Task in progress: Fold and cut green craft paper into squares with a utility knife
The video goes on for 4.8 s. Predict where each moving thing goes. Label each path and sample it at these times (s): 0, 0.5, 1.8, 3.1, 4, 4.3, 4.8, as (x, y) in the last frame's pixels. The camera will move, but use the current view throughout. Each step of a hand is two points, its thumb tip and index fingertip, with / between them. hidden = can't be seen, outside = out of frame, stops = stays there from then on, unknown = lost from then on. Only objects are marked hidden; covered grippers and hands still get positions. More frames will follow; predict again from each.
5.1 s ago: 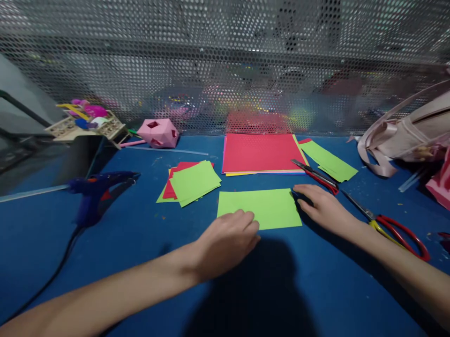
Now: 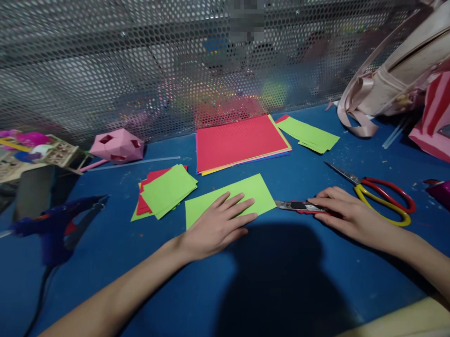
red and black utility knife: (304, 207) (303, 210) (301, 216) (298, 220) (292, 222) stops
left hand: (244, 228)/(258, 216) (245, 229)/(258, 216) (245, 230)/(258, 216) (246, 230)/(258, 216) (239, 223)/(251, 217) (232, 221)/(250, 217) (233, 217)/(246, 214)
right hand: (319, 215)/(304, 203) (319, 219)/(304, 206) (319, 225)/(302, 211) (316, 234)/(299, 220) (311, 236)/(294, 221) stops

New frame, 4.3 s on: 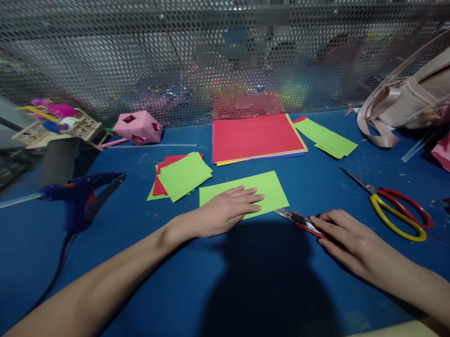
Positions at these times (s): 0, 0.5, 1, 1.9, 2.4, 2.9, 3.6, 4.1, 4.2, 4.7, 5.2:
red and black utility knife: (304, 223) (302, 223) (299, 224) (294, 226) (291, 228) (288, 228) (283, 228) (280, 229) (280, 229) (275, 230) (273, 231)
right hand: (322, 239)/(305, 222) (322, 238)/(304, 223) (319, 240)/(303, 222) (314, 245)/(298, 226) (310, 244)/(293, 226) (307, 245)/(289, 226) (301, 245)/(284, 227) (299, 247)/(283, 228) (298, 247)/(282, 228) (294, 248)/(277, 229) (292, 250)/(276, 231)

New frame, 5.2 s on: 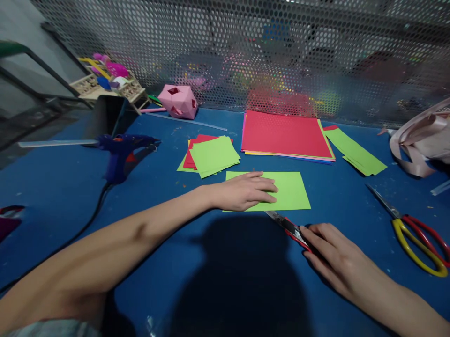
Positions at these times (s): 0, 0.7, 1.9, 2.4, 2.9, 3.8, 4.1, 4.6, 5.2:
red and black utility knife: (292, 229) (288, 229) (284, 229) (282, 230) (280, 230) (277, 229) (277, 230) (273, 229) (271, 232)
right hand: (310, 253)/(296, 230) (305, 251)/(291, 230) (300, 250)/(286, 230) (298, 250)/(283, 231) (295, 251)/(282, 232) (291, 252)/(279, 232) (289, 252)/(280, 230) (287, 251)/(276, 230) (285, 255)/(273, 233)

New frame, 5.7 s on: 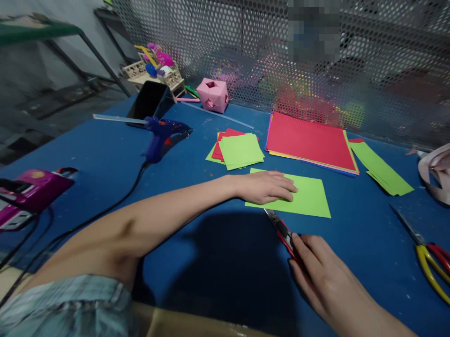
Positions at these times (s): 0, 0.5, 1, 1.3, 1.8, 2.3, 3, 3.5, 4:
red and black utility knife: (285, 235) (281, 236) (278, 236) (276, 235) (272, 234) (268, 233) (266, 233) (271, 239) (288, 254)
right hand: (295, 261)/(285, 237) (291, 265)/(280, 239) (287, 263)/(276, 239) (285, 264)/(275, 238) (283, 261)/(271, 237) (278, 260)/(268, 236) (277, 258)/(266, 236) (291, 268)/(275, 246) (323, 186)/(318, 174)

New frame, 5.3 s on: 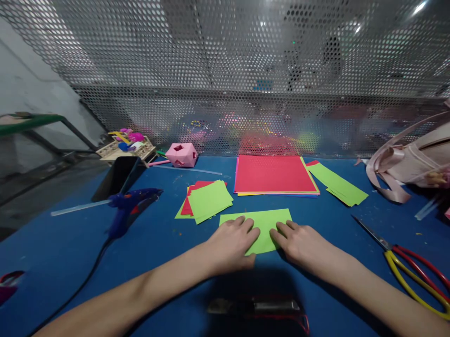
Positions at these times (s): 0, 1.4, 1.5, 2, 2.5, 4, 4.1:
folded green paper sheet: (257, 230) (273, 208) (274, 206) (272, 205) (273, 203) (282, 226) (279, 218)
left hand: (252, 257)/(254, 240) (261, 232)/(258, 208) (249, 208)/(250, 194) (239, 198)/(243, 183) (245, 200)/(244, 196) (241, 228)/(247, 216) (239, 223)/(246, 209)
right hand: (284, 239)/(273, 233) (297, 202)/(291, 191) stops

